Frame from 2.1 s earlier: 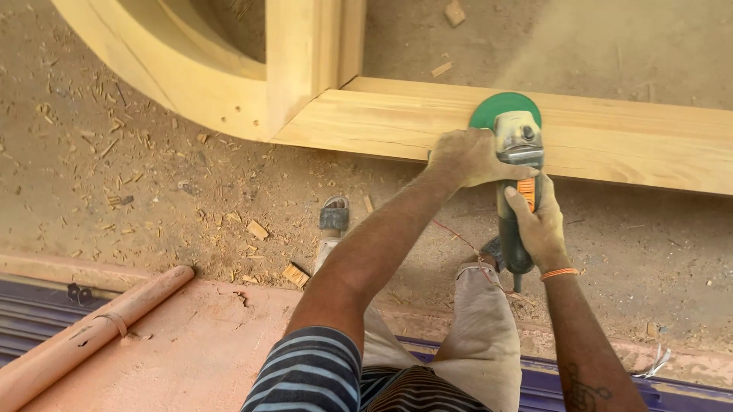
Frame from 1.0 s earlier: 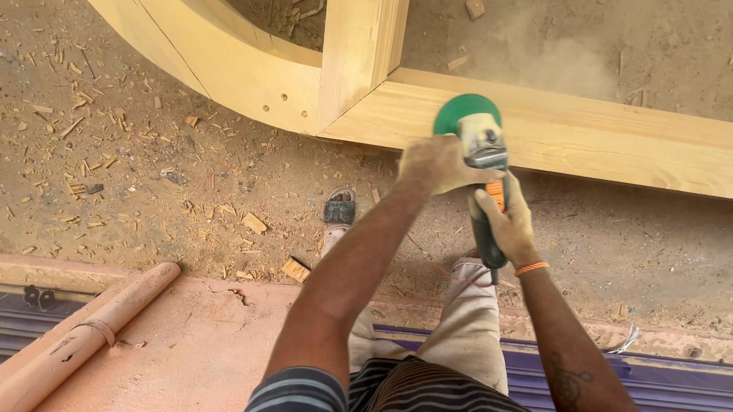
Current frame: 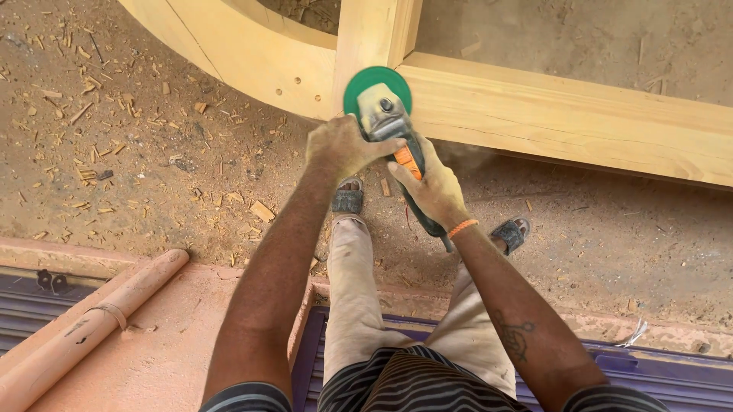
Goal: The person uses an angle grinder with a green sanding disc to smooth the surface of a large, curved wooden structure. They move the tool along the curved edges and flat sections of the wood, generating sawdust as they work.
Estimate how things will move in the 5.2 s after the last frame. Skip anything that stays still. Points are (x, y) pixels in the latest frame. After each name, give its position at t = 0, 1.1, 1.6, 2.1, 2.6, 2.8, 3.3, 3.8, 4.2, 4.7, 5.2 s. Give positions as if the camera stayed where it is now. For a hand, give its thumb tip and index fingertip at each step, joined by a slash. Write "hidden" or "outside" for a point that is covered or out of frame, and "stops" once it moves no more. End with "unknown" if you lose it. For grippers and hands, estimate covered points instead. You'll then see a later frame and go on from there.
angle grinder with green sanding disc: (394, 135) (425, 154) (695, 202) (429, 149) (378, 143) (521, 165) (712, 178) (435, 121) (342, 139) (575, 179) (691, 205)
left hand: (407, 151)/(360, 139) (433, 166)/(393, 152) (720, 221)/(674, 170) (439, 171)/(393, 144) (388, 158)/(343, 142) (533, 182)/(477, 159) outside/(687, 152) (447, 137)/(395, 116) (351, 151)/(310, 144) (587, 197)/(526, 174) (724, 225)/(663, 180)
right hand: (397, 167)/(422, 133) (424, 185)/(450, 147) (679, 219)/(676, 208) (426, 180)/(439, 155) (382, 180)/(406, 141) (515, 197)/(533, 168) (701, 203)/(697, 187) (433, 152)/(443, 128) (349, 173)/(371, 133) (571, 211)/(591, 180) (678, 224)/(684, 213)

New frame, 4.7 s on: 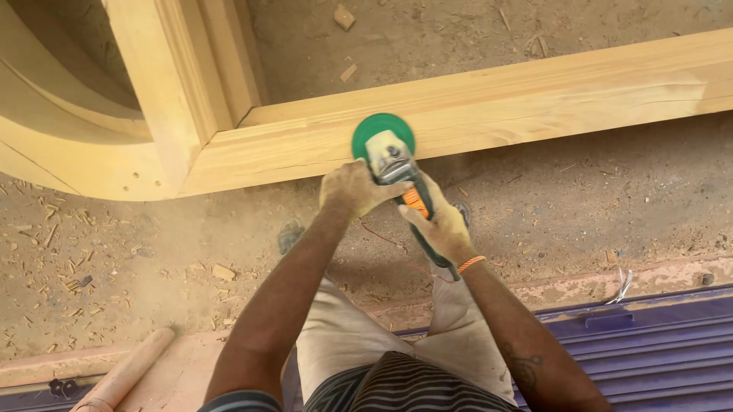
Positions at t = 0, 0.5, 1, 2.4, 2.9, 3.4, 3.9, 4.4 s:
angle grinder with green sanding disc: (402, 179) (518, 168) (232, 172) (231, 190) (298, 194) (182, 212) (397, 185) (294, 203)
left hand: (409, 194)/(367, 186) (535, 182)/(492, 151) (234, 181)/(211, 182) (231, 203)/(213, 204) (290, 209)/(268, 193) (196, 224)/(171, 219) (397, 199)/(371, 169) (291, 219)/(269, 196)
right hand: (402, 209)/(421, 173) (516, 189)/(523, 176) (235, 195)/(250, 159) (229, 215)/(250, 180) (294, 215)/(308, 196) (181, 239)/(200, 199) (392, 205)/(401, 192) (293, 224)/(307, 205)

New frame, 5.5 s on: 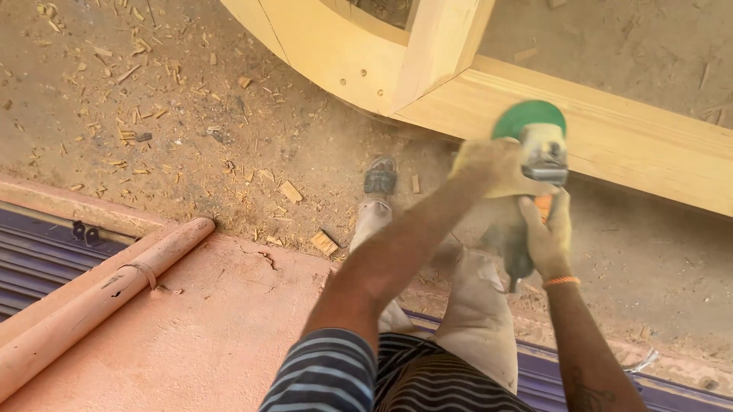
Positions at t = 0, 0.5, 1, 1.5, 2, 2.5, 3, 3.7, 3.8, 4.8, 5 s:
angle grinder with green sanding disc: (536, 180) (442, 60) (484, 152) (459, 141) (578, 171) (407, 114) (639, 214) (453, 148) (436, 141) (455, 99) (470, 5)
left hand: (549, 196)/(506, 160) (450, 83)/(400, 68) (496, 169)/(445, 140) (470, 158)/(422, 139) (595, 192)/(556, 141) (415, 128)/(368, 117) (654, 234)/(607, 189) (462, 166)/(413, 133) (443, 159)/(395, 128) (466, 115)/(413, 93) (477, 18)/(422, 4)
right hand: (524, 200)/(539, 189) (431, 99)/(448, 75) (472, 176)/(497, 151) (449, 167)/(479, 143) (559, 190)/(569, 180) (402, 145)/(428, 118) (620, 236)/(636, 215) (447, 175)/(473, 148) (430, 169)/(457, 141) (449, 130)/(472, 98) (456, 43)/(471, 20)

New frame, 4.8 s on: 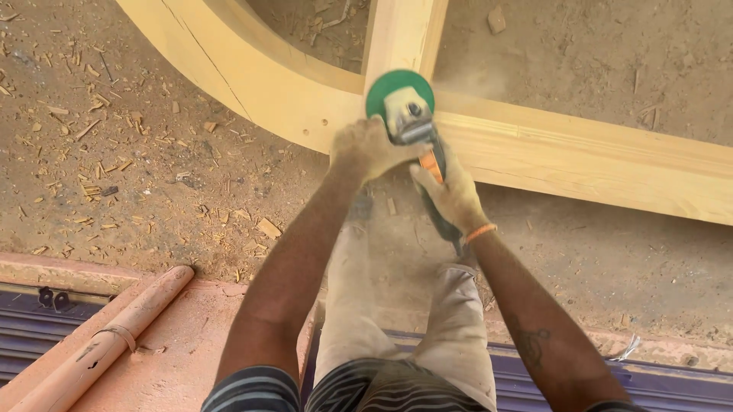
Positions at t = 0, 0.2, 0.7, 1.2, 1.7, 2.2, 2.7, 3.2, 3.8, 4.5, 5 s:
angle grinder with green sanding disc: (418, 140) (420, 57) (370, 160) (232, 79) (361, 141) (442, 180) (306, 165) (544, 222) outside (729, 233) outside
left hand: (429, 156)/(378, 136) (428, 70)/(376, 56) (378, 171)/(332, 158) (241, 86)/(207, 92) (370, 154)/(321, 134) (450, 198)/(418, 161) (316, 180)/(274, 159) (554, 240)/(502, 200) outside (731, 247)/(672, 219) outside
right hand: (416, 170)/(434, 137) (412, 92)/(423, 68) (369, 185)/(392, 148) (238, 115)/(261, 77) (358, 172)/(379, 138) (435, 203)/(445, 187) (302, 196)/(334, 157) (537, 245)/(560, 218) outside outside outside

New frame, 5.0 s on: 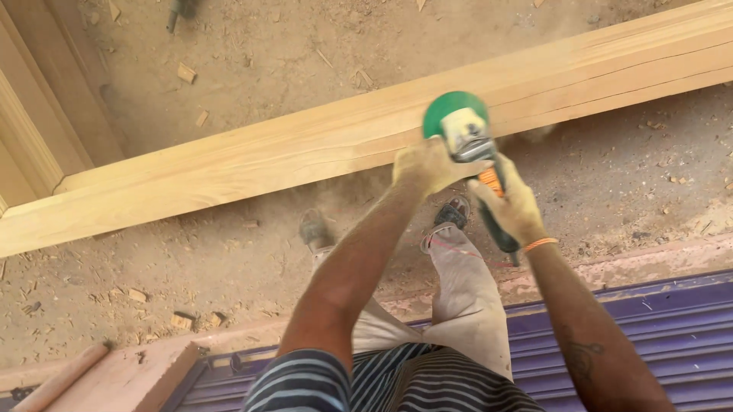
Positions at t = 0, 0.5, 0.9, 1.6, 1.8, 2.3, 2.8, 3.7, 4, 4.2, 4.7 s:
angle grinder with green sanding disc: (478, 157) (483, 170) (284, 204) (465, 185) (523, 170) (322, 200) (201, 209) (555, 124) (677, 126) (615, 136) (356, 178)
left hand: (487, 171)/(437, 153) (493, 185)/(453, 159) (290, 213)/(265, 213) (472, 199)/(427, 187) (537, 184)/(491, 160) (326, 215)/(296, 201) (210, 218)/(190, 220) (564, 143)/(502, 124) (696, 138)/(623, 111) (637, 153)/(571, 127) (362, 188)/(332, 190)
right hand: (473, 184)/(488, 155) (479, 194)/(487, 176) (282, 230)/(300, 192) (460, 210)/(479, 180) (516, 192)/(525, 173) (321, 224)/(340, 194) (194, 236)/(217, 199) (548, 153)/(571, 126) (654, 148)/(660, 133) (600, 163)/(610, 148) (362, 206)/(382, 166)

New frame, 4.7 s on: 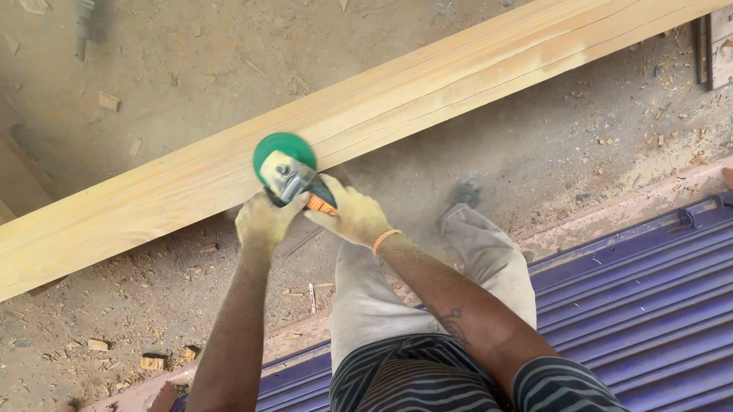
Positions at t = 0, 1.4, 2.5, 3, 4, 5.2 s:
angle grinder with green sanding disc: (301, 189) (541, 114) (712, 26) (640, 67) (577, 70) (435, 129)
left hand: (310, 198)/(281, 204) (562, 124)/(496, 115) outside/(651, 26) (666, 78)/(593, 68) (587, 88)/(521, 82) (438, 141)/(394, 145)
right hand: (309, 216)/(324, 173) (539, 141)/(551, 112) (701, 53)/(707, 35) (631, 95)/(639, 77) (581, 94)/(604, 60) (449, 154)/(465, 117)

